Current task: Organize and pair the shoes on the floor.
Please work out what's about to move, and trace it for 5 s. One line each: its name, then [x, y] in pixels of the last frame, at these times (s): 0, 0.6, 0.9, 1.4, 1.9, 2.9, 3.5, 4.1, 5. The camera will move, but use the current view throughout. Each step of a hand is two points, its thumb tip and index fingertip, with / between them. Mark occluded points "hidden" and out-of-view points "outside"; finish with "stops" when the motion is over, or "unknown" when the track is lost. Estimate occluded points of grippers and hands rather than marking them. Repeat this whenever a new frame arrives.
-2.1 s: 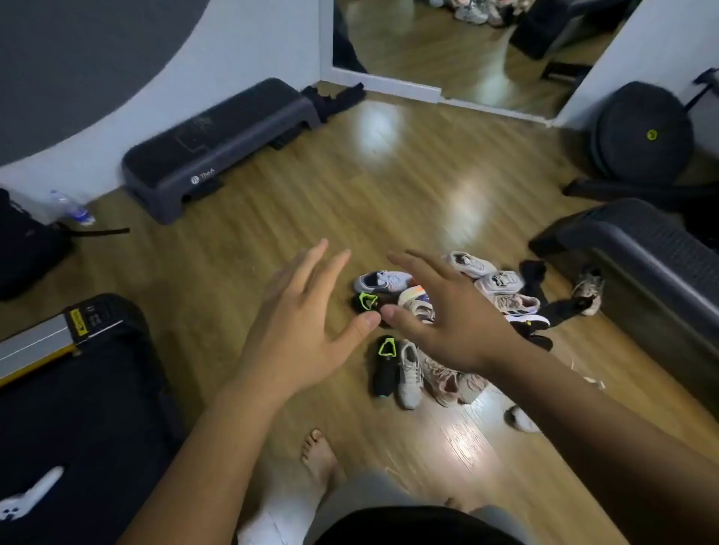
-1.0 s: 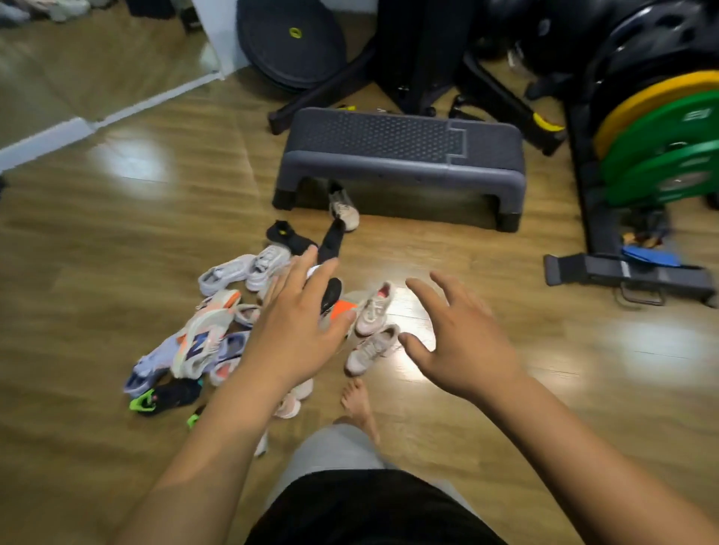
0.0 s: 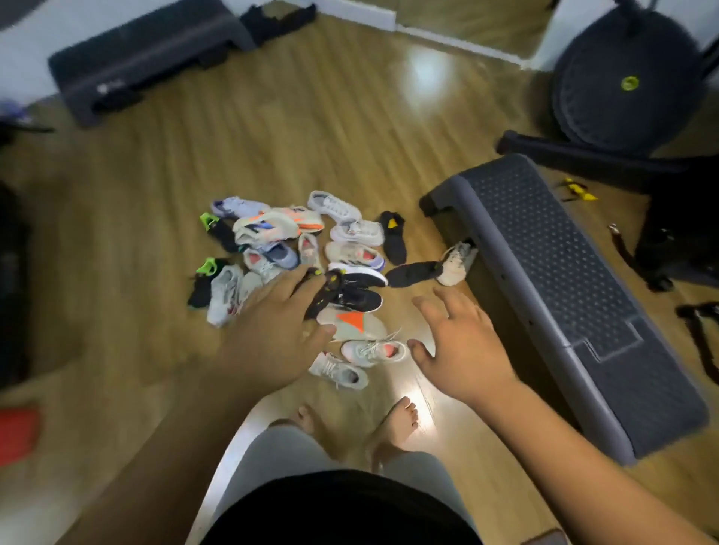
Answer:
white sneaker with red swoosh: [338, 371] [338, 371] [338, 371] [338, 371] [338, 371] [338, 371] [338, 371] [332, 367] [325, 361]
white pastel sneaker with coral insole: [374, 352] [374, 352] [374, 352] [374, 352] [374, 352] [374, 352] [374, 352] [373, 351] [413, 335]
left hand: [332, 328]/[319, 279] outside/[262, 496] outside outside [479, 504]/[412, 451] [278, 405]/[248, 372] [349, 387]/[337, 374] [369, 376]/[359, 380] [338, 375]/[335, 385]
right hand: [409, 341]/[413, 298] [398, 490]/[385, 439] outside/[443, 526] outside/[474, 499] [558, 457]/[530, 410] [361, 374]/[357, 340] [368, 379]/[366, 366] [395, 369]/[389, 351] [419, 341]/[420, 352]

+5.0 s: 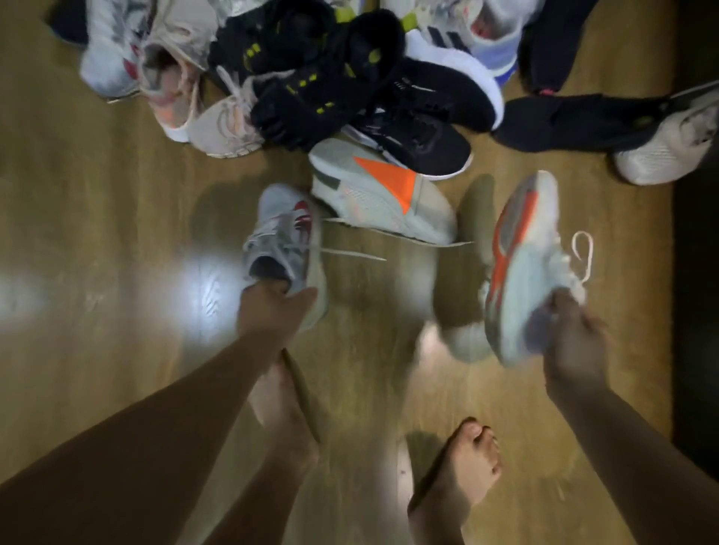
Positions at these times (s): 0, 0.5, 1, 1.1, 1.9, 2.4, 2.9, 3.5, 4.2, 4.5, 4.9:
white sneaker with red swoosh: [283, 249] [263, 221] [288, 212] stops
white pastel sneaker with coral insole: [530, 267] [506, 250] [496, 247] [497, 247] [500, 250] [492, 284] [473, 232] [442, 221] [372, 217] stops
beige mesh trainer with orange sole patch: [382, 193] [382, 193] [388, 192] [397, 191] [456, 186] [565, 199] [591, 250] [600, 265] stops
black slip-on shoe with pink marks: [579, 124] [579, 124] [579, 124] [579, 124] [579, 124] [579, 124] [579, 124] [579, 124] [697, 85] [593, 69] [545, 71]
left hand: [309, 289]/[294, 307] [320, 279]/[285, 278] [348, 187]/[354, 127] [358, 191]/[377, 134] [433, 195]/[442, 200] [569, 218]/[563, 218] [495, 255]/[505, 225] [443, 251]/[461, 229] [391, 266]/[405, 232] [393, 268]/[406, 236] [394, 274]/[404, 239]
right hand: [544, 289]/[527, 315] [500, 297]/[500, 285] [471, 304]/[487, 287] [472, 302]/[488, 288] [477, 304]/[478, 289] [599, 241]/[622, 204] [636, 275]/[635, 244] [668, 185]/outside [701, 62]/[702, 77] [648, 19]/[649, 38] [584, 53]/[581, 43]

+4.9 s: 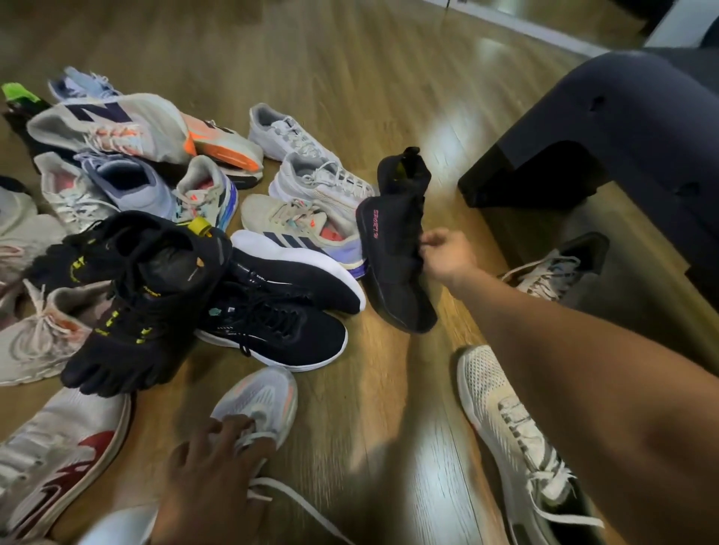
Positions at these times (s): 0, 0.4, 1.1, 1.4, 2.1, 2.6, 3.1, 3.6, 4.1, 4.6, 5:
white pastel sneaker with coral insole: [238, 433] [244, 428] [235, 439] [237, 441] [243, 434] [238, 431] [252, 441] [242, 451] [230, 475] [222, 467] [140, 475]
beige mesh trainer with dark heel: [558, 273] [558, 273] [558, 273] [558, 273] [558, 273] [551, 295] [548, 309] [414, 450] [459, 462] [419, 529] [419, 529]
black slip-on shoe with pink marks: [395, 261] [388, 257] [383, 270] [389, 291] [500, 227] [494, 241] stops
black slip-on shoe with pink marks: [404, 174] [404, 174] [421, 233] [431, 267] [453, 243] stops
left hand: [257, 535]/[272, 467] [267, 500]/[272, 460] [269, 487]/[273, 438] [261, 487]/[271, 447] [258, 498]/[266, 445] [249, 501]/[263, 445] [263, 486]/[270, 444] [255, 483]/[272, 443] [260, 497]/[281, 442] [247, 497]/[268, 432] [163, 490]/[181, 417]
right hand: [422, 246]/[418, 239] [403, 242]/[402, 232] [416, 315]/[429, 306] [416, 337]/[418, 309] [491, 277]/[490, 236] [535, 298]/[566, 259] [548, 254]/[553, 246] [447, 442]/[445, 423] [508, 431]/[504, 420] [386, 378]/[386, 346] [265, 321]/[263, 264]

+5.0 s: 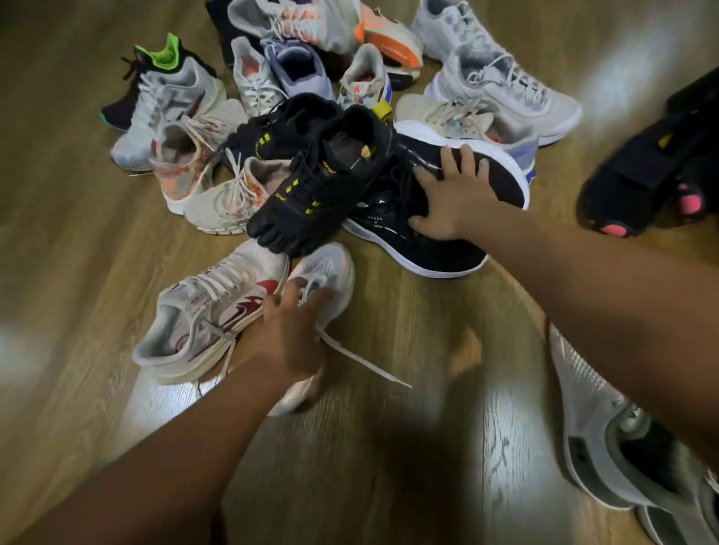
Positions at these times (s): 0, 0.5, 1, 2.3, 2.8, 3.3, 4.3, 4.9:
white pastel sneaker with coral insole: [309, 315] [288, 337] stops
black running shoe with white sole: [418, 242] [432, 240] [481, 353] [443, 275] [531, 282] [531, 243] stops
black running shoe with white sole: [463, 174] [439, 173] [480, 223] [424, 213] [459, 258] [441, 236] stops
black toe shoe with yellow accents: [324, 180] [324, 180] [390, 239] [301, 222] [352, 210] [356, 208] [349, 235] [334, 242]
black toe shoe with yellow accents: [279, 129] [279, 129] [279, 129] [279, 129] [279, 129] [291, 132] [409, 227] [384, 264]
left hand: [314, 336]/[333, 285] [402, 246]/[392, 205] [469, 320]/[458, 308] [284, 185]/[277, 189] [321, 247]/[309, 242] [315, 241]/[304, 223] [356, 308]/[347, 285] [197, 278]/[188, 253]
right hand: [411, 221]/[417, 165] [461, 204]/[467, 154] [520, 221]/[507, 215] [448, 226]/[423, 226] [461, 214]/[449, 221] [348, 141]/[353, 116] [385, 298]/[399, 287] [329, 296]/[312, 255]

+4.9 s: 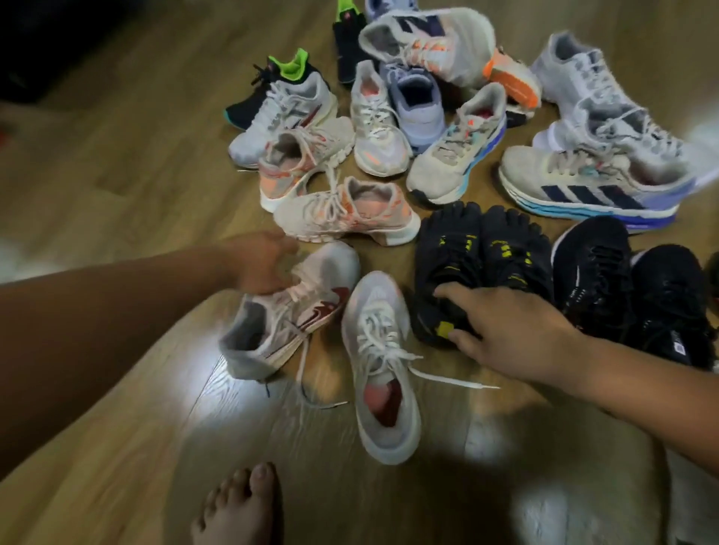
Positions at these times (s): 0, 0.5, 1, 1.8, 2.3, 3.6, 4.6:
white sneaker with red swoosh: [292, 311] [276, 320] [264, 329] [264, 329] [264, 329] [259, 288] [301, 256]
white pastel sneaker with coral insole: [381, 362] [381, 362] [381, 362] [381, 362] [381, 362] [356, 290] [389, 270]
black toe shoe with yellow accents: [447, 272] [424, 301] stops
beige and peach sneaker: [346, 212] [338, 212] [345, 221] [240, 188] [193, 248] [187, 240] [187, 240]
beige and peach sneaker: [306, 161] [306, 161] [301, 159] [184, 235] [130, 245] [135, 258] [135, 258]
left hand: [301, 280]/[293, 253] [246, 317]/[250, 305] [254, 185]/[250, 155] [159, 266]/[148, 257] [163, 257]/[153, 237] [227, 278]/[240, 273] [266, 252]/[278, 251]
right hand: [441, 327]/[427, 282] [389, 242]/[374, 218] [381, 232]/[380, 227] [222, 235]/[225, 217] [279, 233]/[283, 227] [369, 283]/[374, 265] [407, 262]/[401, 234]

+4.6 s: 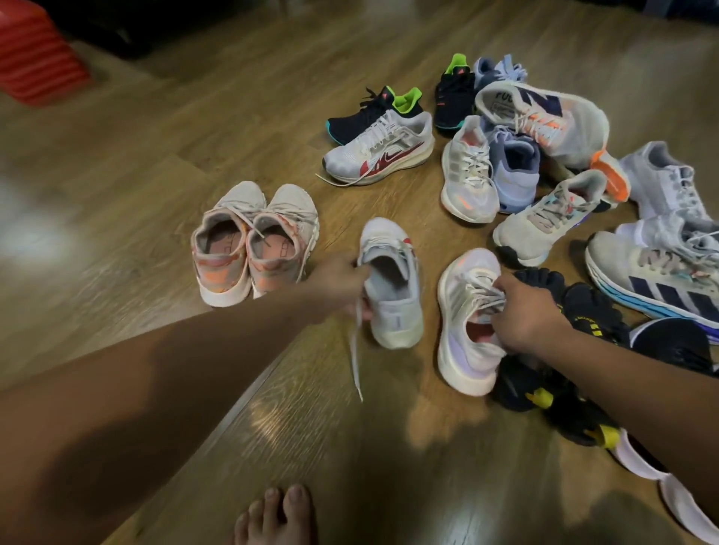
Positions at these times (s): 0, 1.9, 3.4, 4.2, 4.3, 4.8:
white sneaker with red swoosh: [390, 281] [413, 260] [375, 242] [338, 226] stops
white pastel sneaker with coral insole: [471, 318] [476, 310] [464, 308] [394, 258] stops
white sneaker with red swoosh: [380, 148] [356, 160] [331, 210] [297, 219] stops
left hand: [368, 269]/[376, 272] [335, 161]/[341, 160] [367, 303]/[360, 268] [414, 301]/[422, 263] [406, 311]/[432, 269] [396, 304]/[416, 284]
right hand: [500, 316]/[493, 286] [369, 334]/[378, 360] [460, 352]/[461, 337] [454, 235]/[453, 224] [467, 231]/[470, 217] [480, 206]/[483, 201]

